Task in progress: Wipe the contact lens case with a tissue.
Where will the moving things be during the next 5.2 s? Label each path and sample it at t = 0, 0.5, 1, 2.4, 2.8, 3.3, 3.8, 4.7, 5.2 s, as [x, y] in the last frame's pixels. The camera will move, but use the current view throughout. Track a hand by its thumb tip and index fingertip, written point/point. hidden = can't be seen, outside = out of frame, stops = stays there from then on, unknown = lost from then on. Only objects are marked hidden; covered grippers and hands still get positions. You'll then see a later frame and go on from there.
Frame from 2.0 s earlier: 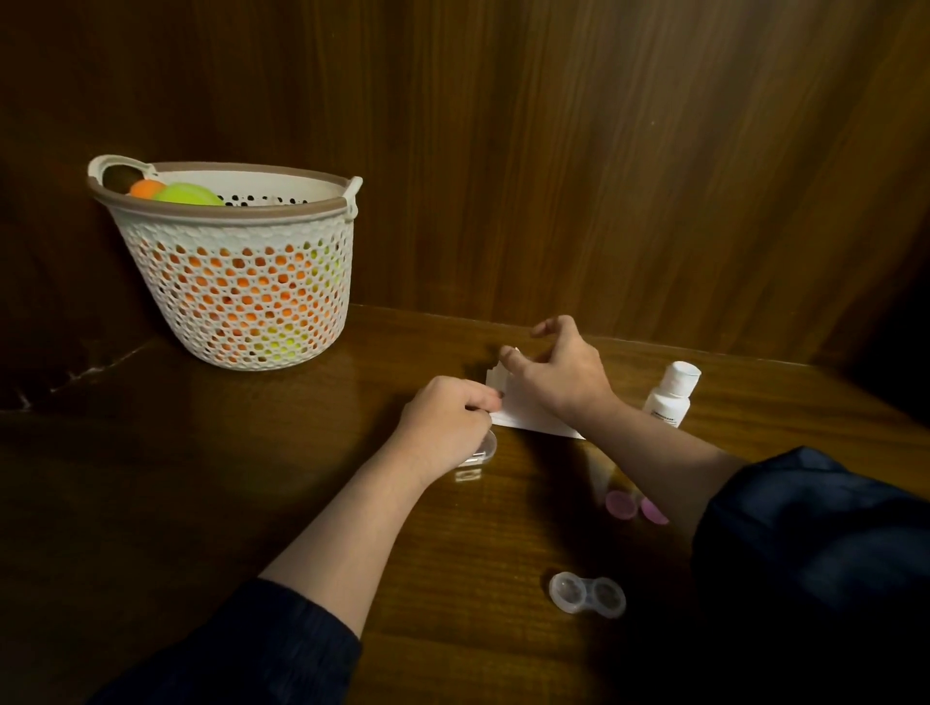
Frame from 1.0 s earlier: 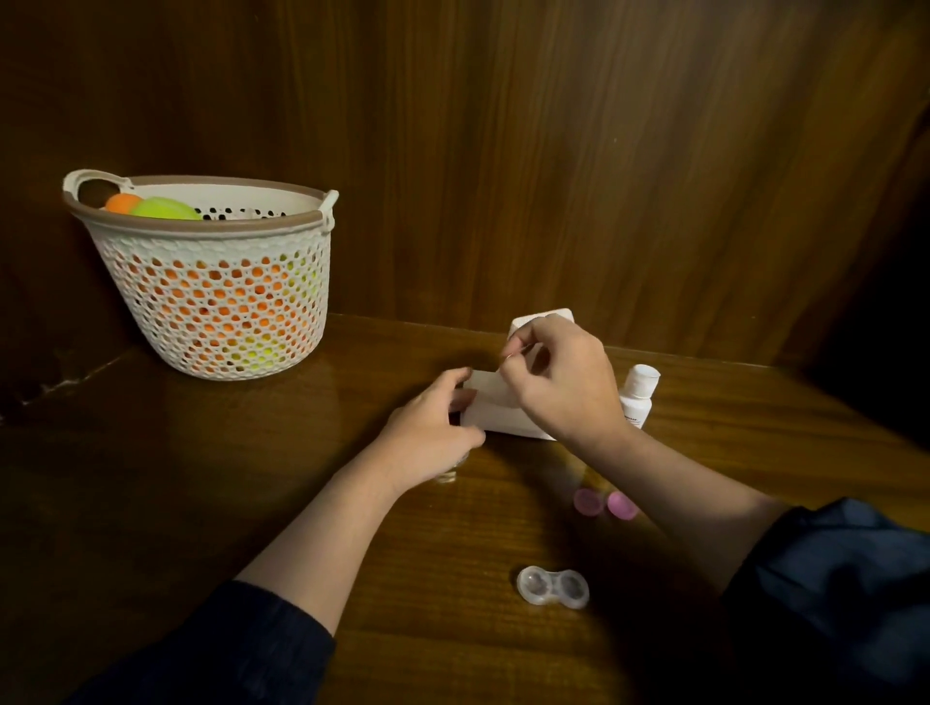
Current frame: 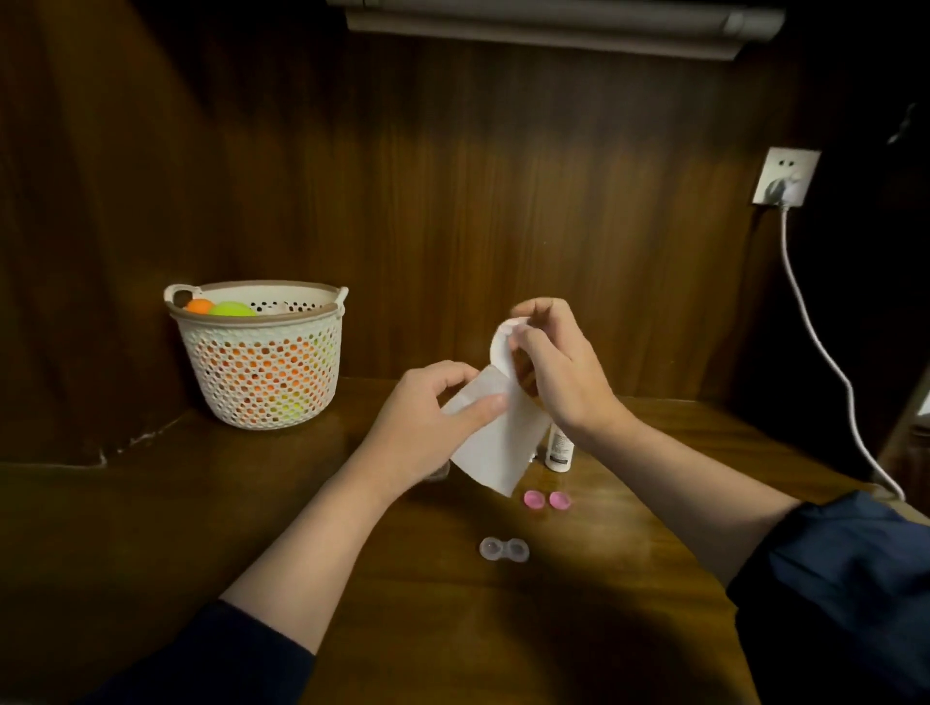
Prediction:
white tissue: [506, 424] [525, 501] [555, 497] [490, 495] [488, 495] [488, 497] [488, 500] [500, 500] [492, 497]
clear contact lens case: [504, 549] [504, 549] [504, 546] [462, 454] [461, 455] [455, 453] [457, 453] hidden hidden
left hand: [505, 392]/[495, 386] [493, 434]/[488, 429] [518, 554]/[510, 532] [454, 437]/[469, 446] [455, 433]/[469, 446] [450, 431]/[464, 440] [452, 432]/[466, 441] [461, 443]/[468, 431] [459, 442]/[472, 441]
right hand: [516, 322]/[511, 313] [535, 454]/[532, 468] [563, 476]/[567, 480] [477, 462]/[471, 461] stops

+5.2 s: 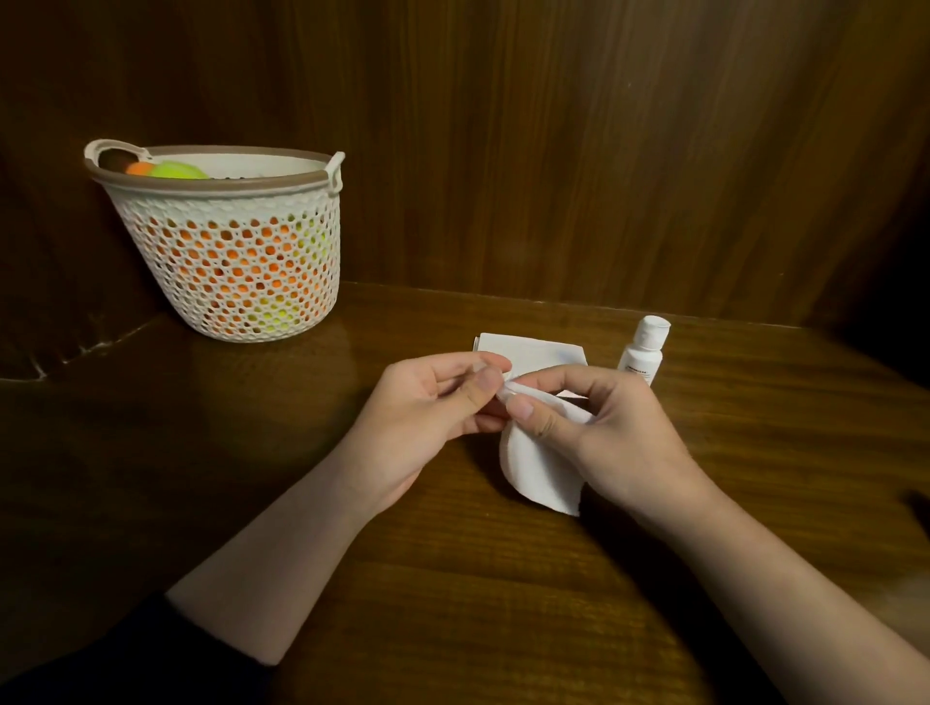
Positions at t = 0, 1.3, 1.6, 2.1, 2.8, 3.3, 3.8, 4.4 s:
white tissue: [542, 459] [546, 469] [563, 405] [552, 414] [545, 417] [513, 417] stops
clear contact lens case: hidden [500, 393] [470, 378] [507, 402] [503, 398] [494, 404] [501, 397] [503, 398]
left hand: [495, 375]/[513, 373] [497, 369]/[512, 348] [468, 359]/[486, 332] [507, 377]/[518, 380] [507, 370]/[519, 381] [502, 357]/[519, 392] [498, 359]/[528, 390] [508, 364]/[531, 393]
right hand: [514, 406]/[506, 395] [510, 404]/[502, 406] [569, 353]/[569, 334] [547, 357]/[569, 361] [540, 361]/[543, 363] [520, 400]/[528, 382] [522, 408]/[523, 395] [529, 402]/[529, 412]

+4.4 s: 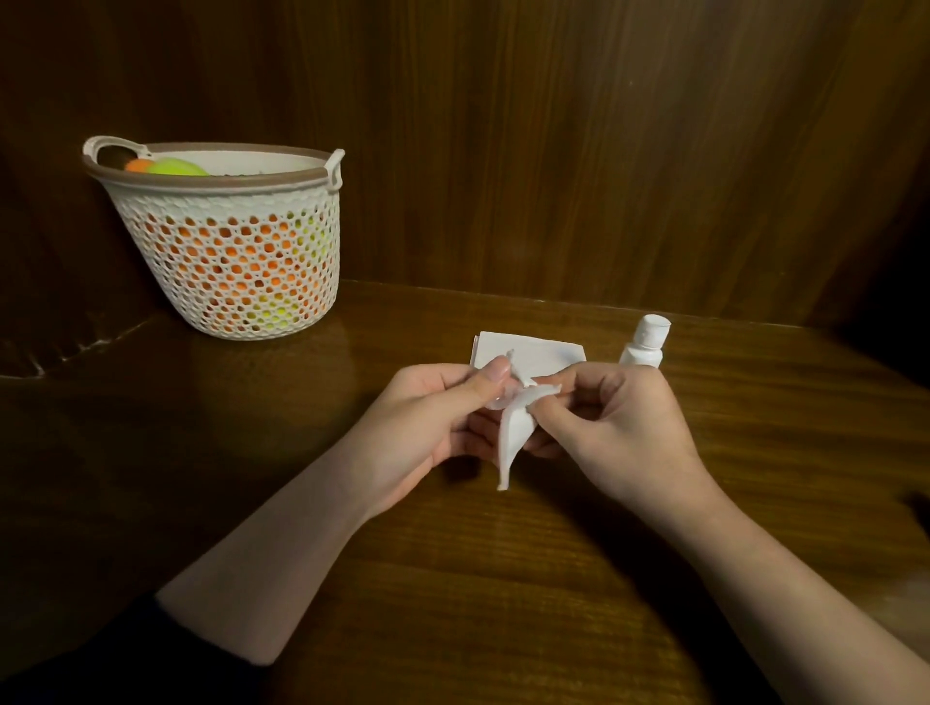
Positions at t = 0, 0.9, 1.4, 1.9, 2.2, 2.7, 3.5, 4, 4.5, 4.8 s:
white tissue: [517, 414] [541, 392] [537, 395] [542, 402] [539, 394] [540, 400] [532, 382] [552, 378] [534, 350] [535, 363]
clear contact lens case: [501, 397] [518, 391] [518, 394] hidden hidden hidden [501, 360] [500, 356] [498, 370] [497, 388]
left hand: [506, 362]/[529, 391] [506, 391]/[532, 374] [508, 398]/[529, 374] [516, 410]/[533, 378] [509, 401]/[529, 369] [515, 407]/[534, 376] [488, 362]/[502, 345] [482, 359]/[501, 356] [493, 365]/[512, 371] [492, 372]/[509, 387]
right hand: [527, 401]/[528, 411] [536, 386]/[521, 387] [542, 389]/[536, 401] [539, 389]/[536, 390] [539, 384]/[526, 377] [539, 390]/[531, 390] [556, 369]/[517, 363] [591, 341]/[573, 351] [548, 354]/[540, 339] [519, 402]/[527, 354]

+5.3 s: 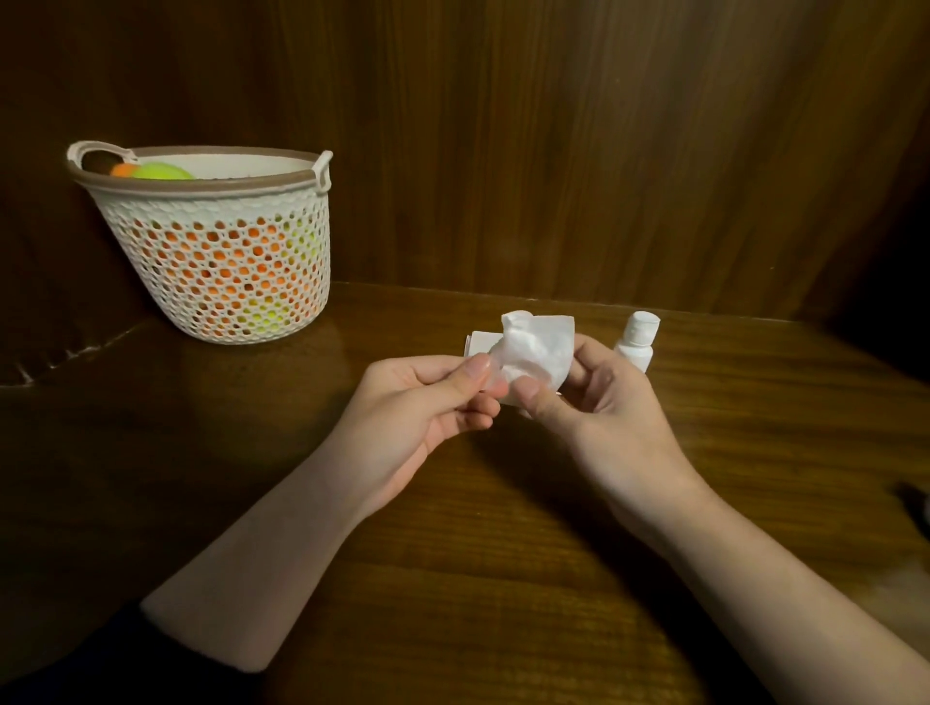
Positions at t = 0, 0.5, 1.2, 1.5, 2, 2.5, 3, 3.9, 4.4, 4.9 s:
white tissue: [533, 353] [529, 354] [527, 342] [514, 359] [515, 357] [580, 332] [600, 344] [682, 313] [641, 321] [557, 370]
clear contact lens case: [494, 379] [487, 382] [485, 355] [482, 354] [477, 352] [473, 351] [487, 445] [477, 441] stops
pink lens case cap: [583, 452] [583, 452] [583, 452] [583, 452] [583, 452] [583, 452] [583, 452] [585, 447] [531, 384] [490, 369]
left hand: [482, 369]/[505, 376] [481, 373]/[502, 381] [482, 365]/[500, 365] [485, 368]/[501, 360] [485, 368]/[499, 349] [464, 364]/[464, 344] [475, 420]/[486, 439] [616, 452]/[601, 427] [536, 382]/[547, 370] [483, 375]/[496, 350]
right hand: [516, 384]/[522, 341] [517, 389]/[518, 349] [522, 371]/[526, 351] [504, 385]/[505, 369] [497, 378]/[504, 357] [574, 342]/[579, 317] [623, 336]/[608, 321] [709, 312]/[691, 299] [659, 326]/[655, 306] [560, 350]/[561, 347]

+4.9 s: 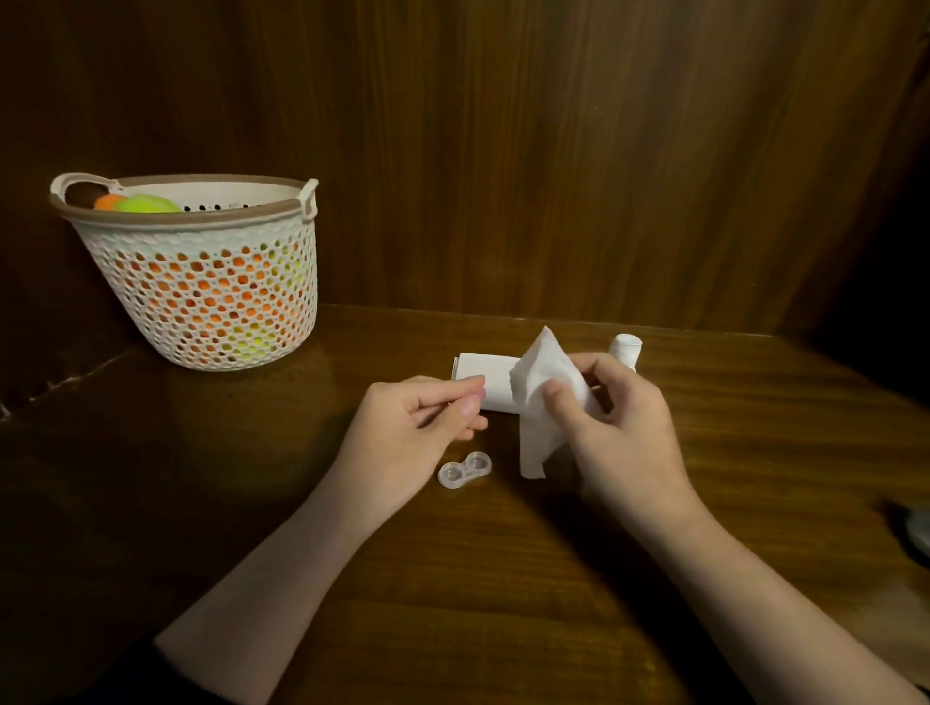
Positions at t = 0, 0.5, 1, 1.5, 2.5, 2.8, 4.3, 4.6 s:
white tissue: [541, 395] [511, 399] [507, 410] [528, 410] [516, 433] [514, 435] [492, 436] [530, 383]
pink lens case cap: [475, 395] [477, 401] [469, 381] [482, 393] [490, 394] [493, 395] hidden [448, 402]
left hand: [468, 402]/[480, 376] [489, 420]/[483, 377] [475, 392]/[477, 358] [475, 385]/[494, 372] [490, 399]/[504, 369] [494, 404]/[505, 367] [480, 416]/[457, 342] [456, 409]/[465, 371]
right hand: [543, 375]/[545, 373] [502, 410]/[486, 416] [491, 428]/[475, 429] [506, 420]/[497, 409] [506, 404]/[510, 420] [506, 408]/[497, 408] [496, 414]/[467, 400] [570, 351]/[539, 362]

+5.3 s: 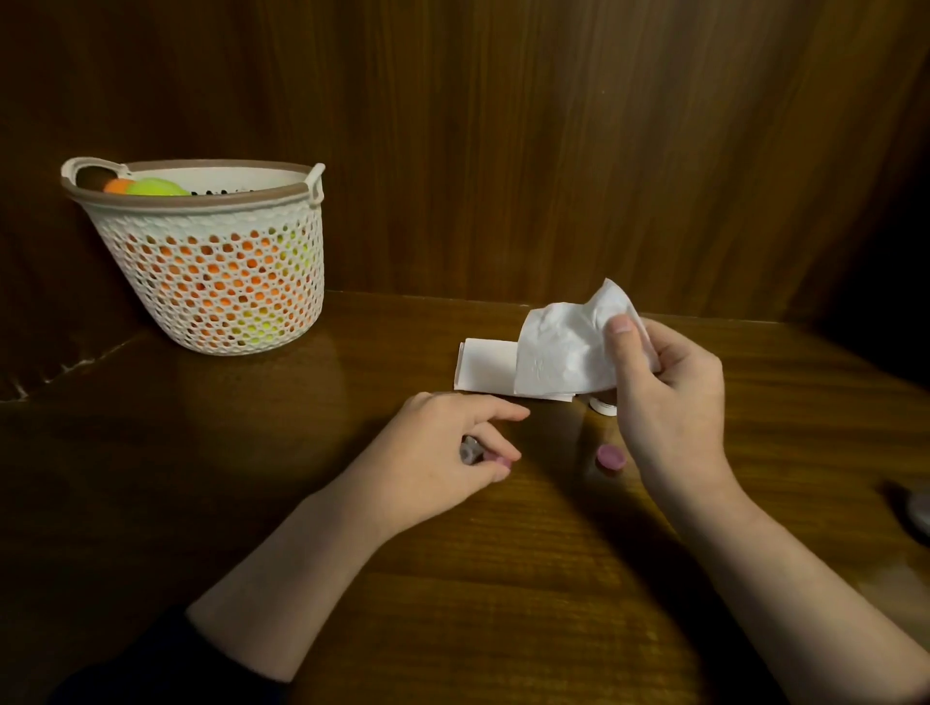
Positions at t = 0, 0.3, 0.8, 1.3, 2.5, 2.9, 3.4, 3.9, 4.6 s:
white tissue: [571, 346] [573, 345] [585, 335] [621, 327] [546, 391] [549, 397] [547, 390] [545, 403] [540, 396]
pink lens case cap: [497, 461] [491, 459] [482, 457] [474, 455] stops
pink lens case cap: [610, 458] [610, 458] [610, 458] [609, 455] [494, 386] [511, 395] [492, 391] [502, 396] hidden
left hand: [509, 459]/[528, 401] [499, 448]/[521, 414] [518, 443]/[531, 424] [634, 455]/[612, 449] [491, 395]/[503, 378] [505, 397]/[515, 380] [504, 405]/[499, 363] [510, 410]/[488, 348] [500, 387]/[471, 335]
right hand: [626, 312]/[596, 325] [630, 309]/[595, 328] [644, 300]/[605, 317] [684, 296]/[650, 340] [568, 395]/[525, 369] [538, 368]/[531, 372] [519, 392]/[520, 370] [519, 410]/[502, 389] [512, 398]/[507, 364]

